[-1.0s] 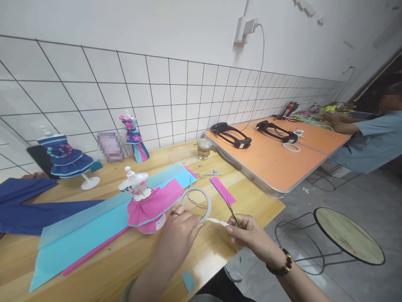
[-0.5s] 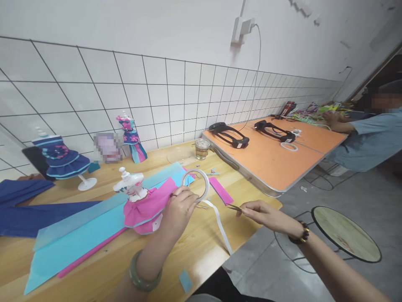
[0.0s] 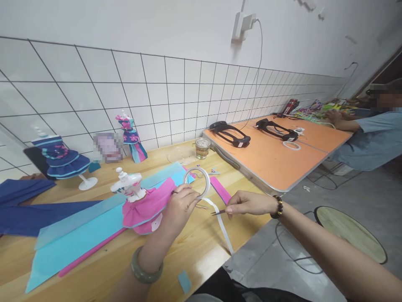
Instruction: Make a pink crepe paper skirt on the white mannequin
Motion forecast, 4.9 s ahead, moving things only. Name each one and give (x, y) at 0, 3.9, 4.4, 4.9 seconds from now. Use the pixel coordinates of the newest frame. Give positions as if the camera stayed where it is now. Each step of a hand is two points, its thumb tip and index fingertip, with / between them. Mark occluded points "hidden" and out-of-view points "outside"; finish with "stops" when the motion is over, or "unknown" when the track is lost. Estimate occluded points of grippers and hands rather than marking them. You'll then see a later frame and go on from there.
black and yellow thread snips: (220, 212) (239, 204) stops
white tape roll: (197, 183) (242, 185) stops
thin pink and blue paper strip: hidden (214, 160) (226, 140) (211, 160)
left hand: (199, 199)/(204, 197) (57, 178)/(40, 163) (61, 178)/(42, 165) unknown
right hand: (227, 212)/(230, 222) (232, 141)/(232, 139) (236, 127)/(237, 126) (220, 150)/(220, 148)

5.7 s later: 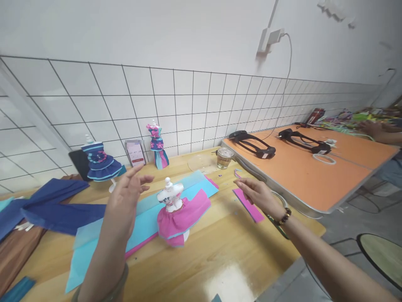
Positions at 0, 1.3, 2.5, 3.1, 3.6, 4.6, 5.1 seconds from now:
white mannequin with pink crepe skirt: (175, 214) (171, 202) (170, 207) (173, 206) (174, 204) (176, 203) (178, 204)
black and yellow thread snips: (278, 227) (272, 212) (195, 221) (192, 222) (194, 218) stops
left hand: (139, 176)/(143, 165) (172, 190)/(167, 176) (169, 184)/(166, 176) (175, 186)/(169, 175) (177, 187)/(170, 175) (177, 186)/(170, 175) (177, 186)/(166, 172)
right hand: (237, 183)/(234, 186) (278, 224)/(271, 220) (196, 210)/(201, 223) (192, 209)/(197, 224) (194, 205)/(200, 226) (193, 205)/(200, 225) (194, 205)/(202, 224)

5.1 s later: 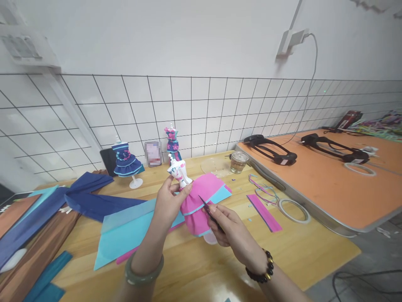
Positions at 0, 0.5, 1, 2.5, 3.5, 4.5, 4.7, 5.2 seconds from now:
white mannequin with pink crepe skirt: (193, 201) (194, 200) (195, 199) (195, 198) (195, 199) (192, 203) (197, 223) (199, 235)
black and yellow thread snips: (210, 212) (211, 212) (210, 209) (209, 202) (212, 205) (241, 211) (250, 205) (238, 221)
left hand: (193, 184)/(182, 171) (194, 185)/(180, 170) (195, 185)/(181, 169) (196, 185)/(184, 171) (197, 185)/(185, 172) (195, 188)/(186, 173) (203, 200)/(199, 183) (213, 220)/(212, 198)
right hand: (209, 204)/(216, 223) (210, 204)/(217, 222) (210, 203)/(218, 220) (211, 201)/(220, 212) (213, 201)/(221, 213) (232, 218)/(231, 212) (236, 212)/(239, 210) (231, 237)/(236, 230)

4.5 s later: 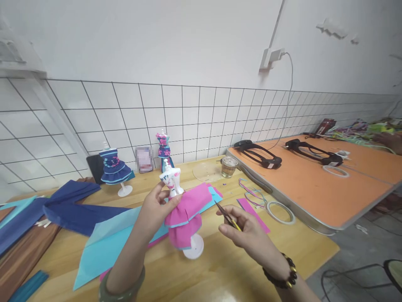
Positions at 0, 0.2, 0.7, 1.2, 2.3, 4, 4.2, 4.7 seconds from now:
white mannequin with pink crepe skirt: (181, 210) (185, 231) (188, 243) (188, 243) (192, 244) hidden (188, 219) (169, 210)
black and yellow thread snips: (227, 216) (236, 210) (226, 227) (230, 228) (240, 234) (203, 211) (203, 211) (240, 215)
left hand: (183, 195)/(176, 179) (191, 207)/(189, 190) (201, 227)/(202, 204) (199, 230)/(202, 203) (202, 233)/(204, 203) unknown
right hand: (218, 224)/(219, 217) (222, 217)/(226, 215) (219, 243)/(224, 236) (222, 243)/(228, 237) (230, 255)/(236, 248) (204, 219)/(202, 205) (205, 217)/(202, 205) (239, 205)/(230, 202)

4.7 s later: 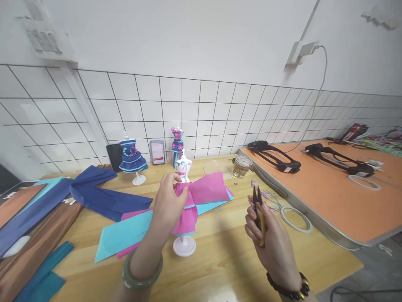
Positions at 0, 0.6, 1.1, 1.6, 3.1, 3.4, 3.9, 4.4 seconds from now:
white mannequin with pink crepe skirt: (185, 201) (190, 203) (193, 204) (195, 200) (198, 200) (197, 198) (197, 197) (192, 195)
black and yellow thread snips: (259, 214) (212, 228) (212, 223) (213, 223) (208, 201) (206, 200) (207, 200) (234, 195)
left hand: (185, 187)/(182, 183) (192, 189)/(187, 182) (194, 191)/(191, 186) (195, 189)/(191, 185) (199, 188)/(191, 183) (198, 186)/(189, 183) (198, 186)/(189, 182) (193, 183)/(183, 180)
right hand: (259, 203)/(248, 200) (212, 211)/(209, 233) (212, 205)/(203, 222) (216, 204)/(206, 226) (213, 202)/(213, 223) (210, 206)/(207, 216) (211, 206)/(207, 217) (238, 196)/(230, 205)

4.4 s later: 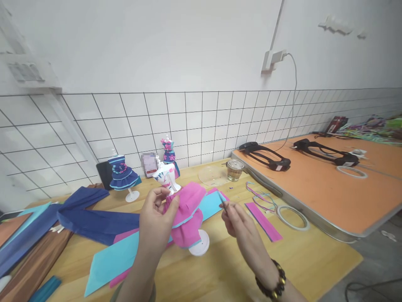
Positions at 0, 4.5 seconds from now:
black and yellow thread snips: (223, 203) (193, 204)
right hand: (226, 204)/(221, 214) (194, 221)/(196, 205)

